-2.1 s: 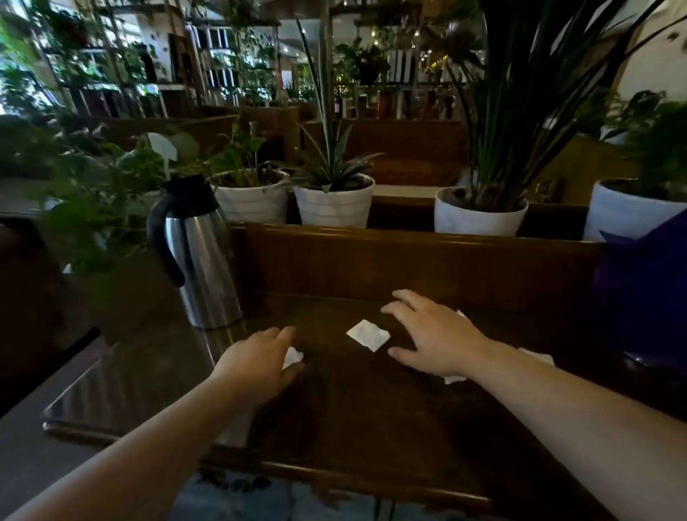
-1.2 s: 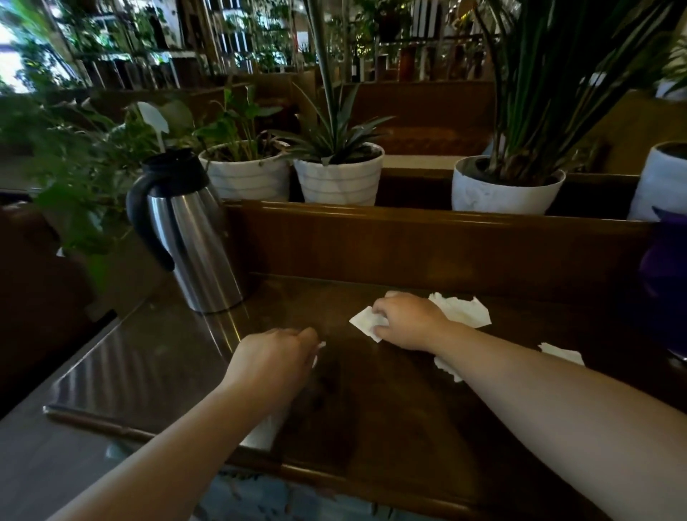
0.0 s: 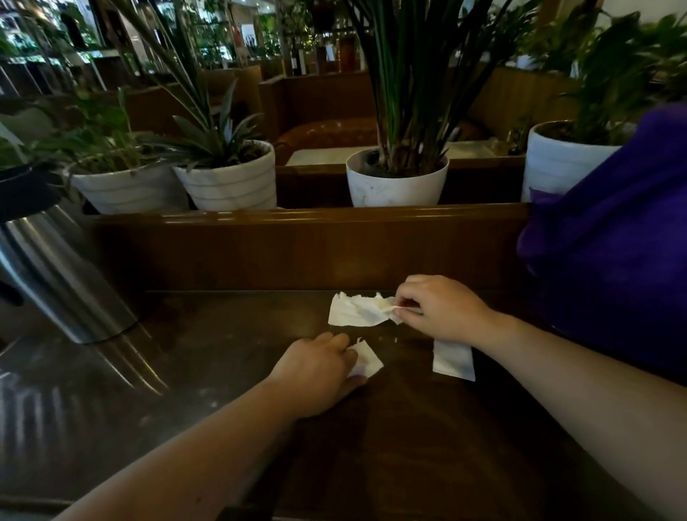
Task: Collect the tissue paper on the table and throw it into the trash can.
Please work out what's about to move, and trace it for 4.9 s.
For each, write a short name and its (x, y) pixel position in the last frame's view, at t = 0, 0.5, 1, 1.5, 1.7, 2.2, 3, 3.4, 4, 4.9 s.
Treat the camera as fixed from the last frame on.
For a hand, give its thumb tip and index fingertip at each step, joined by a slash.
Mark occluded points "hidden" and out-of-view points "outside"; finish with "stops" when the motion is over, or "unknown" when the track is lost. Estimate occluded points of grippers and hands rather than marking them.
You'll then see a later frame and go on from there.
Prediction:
torn white tissue piece: (365, 360) (341, 353) (347, 336) (398, 330) (412, 331) (427, 340) outside outside outside outside
large crumpled white tissue: (356, 310) (354, 310) (367, 311) (430, 347) (436, 356) (455, 348) outside outside outside outside
rectangular white tissue piece: (454, 359) (454, 359) (454, 359) (454, 359) (461, 359) (481, 359) outside outside hidden hidden
left hand: (367, 373)/(362, 348) (330, 357)/(335, 345) (339, 343)/(337, 338) (394, 334)/(392, 326) (406, 336)/(402, 331) (425, 345)/(423, 334) outside outside outside outside
right hand: (392, 307)/(393, 309) (372, 302)/(369, 304) (386, 310)/(387, 316) (454, 347)/(451, 344) (461, 381)/(452, 355) (480, 350)/(476, 352) outside outside outside outside

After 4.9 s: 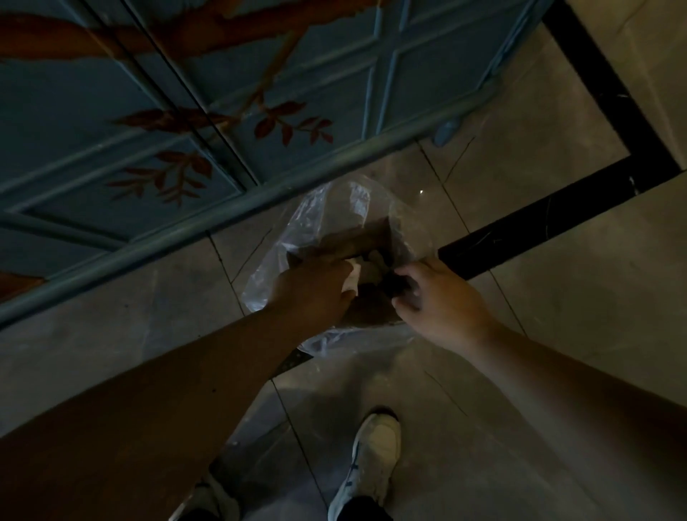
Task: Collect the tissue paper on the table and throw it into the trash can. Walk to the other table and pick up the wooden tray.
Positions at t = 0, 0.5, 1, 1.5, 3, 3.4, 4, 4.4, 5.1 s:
left hand: (355, 291)/(349, 275) (325, 150)/(310, 85) unknown
right hand: (390, 299)/(393, 267) (409, 215)/(422, 41) unknown

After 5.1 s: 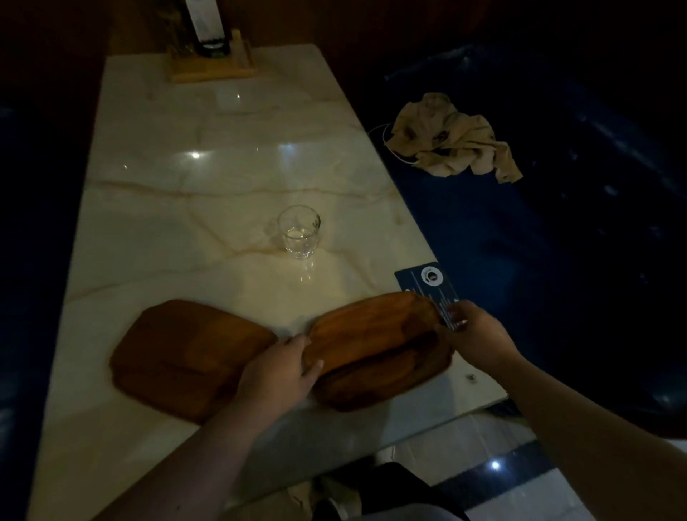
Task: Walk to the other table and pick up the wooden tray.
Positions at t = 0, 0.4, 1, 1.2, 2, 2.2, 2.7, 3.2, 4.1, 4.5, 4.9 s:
wooden tray with dark stripe: (378, 350) (381, 348) (382, 333) (370, 329) (237, 342) (213, 352) (202, 358) (205, 361) (206, 360) (222, 346) (228, 351)
left hand: (323, 358)/(311, 342) (324, 365)/(311, 377) (311, 336)/(301, 345) (288, 324)/(279, 328) (144, 322)/(146, 328) (127, 332)/(128, 336) (130, 331)/(134, 336) (137, 334)/(137, 337) (126, 331)/(129, 336) (140, 327)/(137, 335) (113, 379)/(125, 361)
right hand: (436, 327)/(443, 313) (429, 321)/(436, 313) (438, 305)/(442, 307) (429, 303)/(433, 308) (307, 338)/(316, 342) (278, 354)/(291, 361) (266, 370)/(275, 382) (270, 375)/(279, 382) (272, 363)/(284, 371) (287, 329)/(295, 339) (302, 302)/(292, 305)

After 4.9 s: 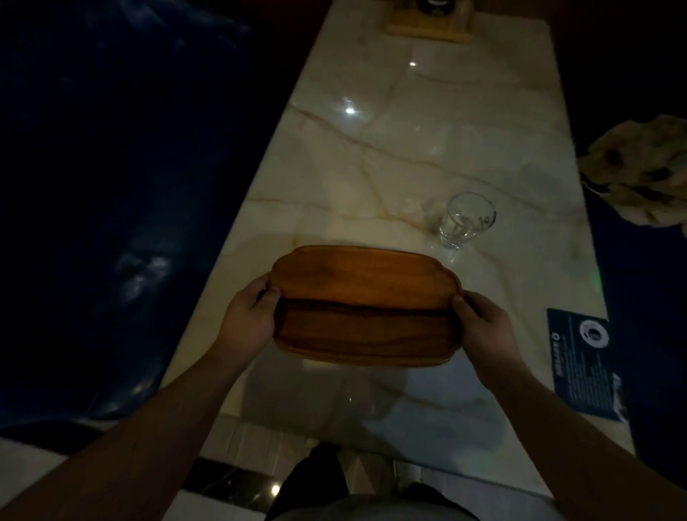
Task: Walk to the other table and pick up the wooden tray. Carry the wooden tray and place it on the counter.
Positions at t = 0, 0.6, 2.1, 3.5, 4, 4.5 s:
wooden tray with dark stripe: (366, 305) (268, 498) hidden hidden hidden hidden
left hand: (276, 282)/(287, 271) outside unknown
right hand: (455, 294)/(444, 293) (348, 369)/(323, 368) unknown

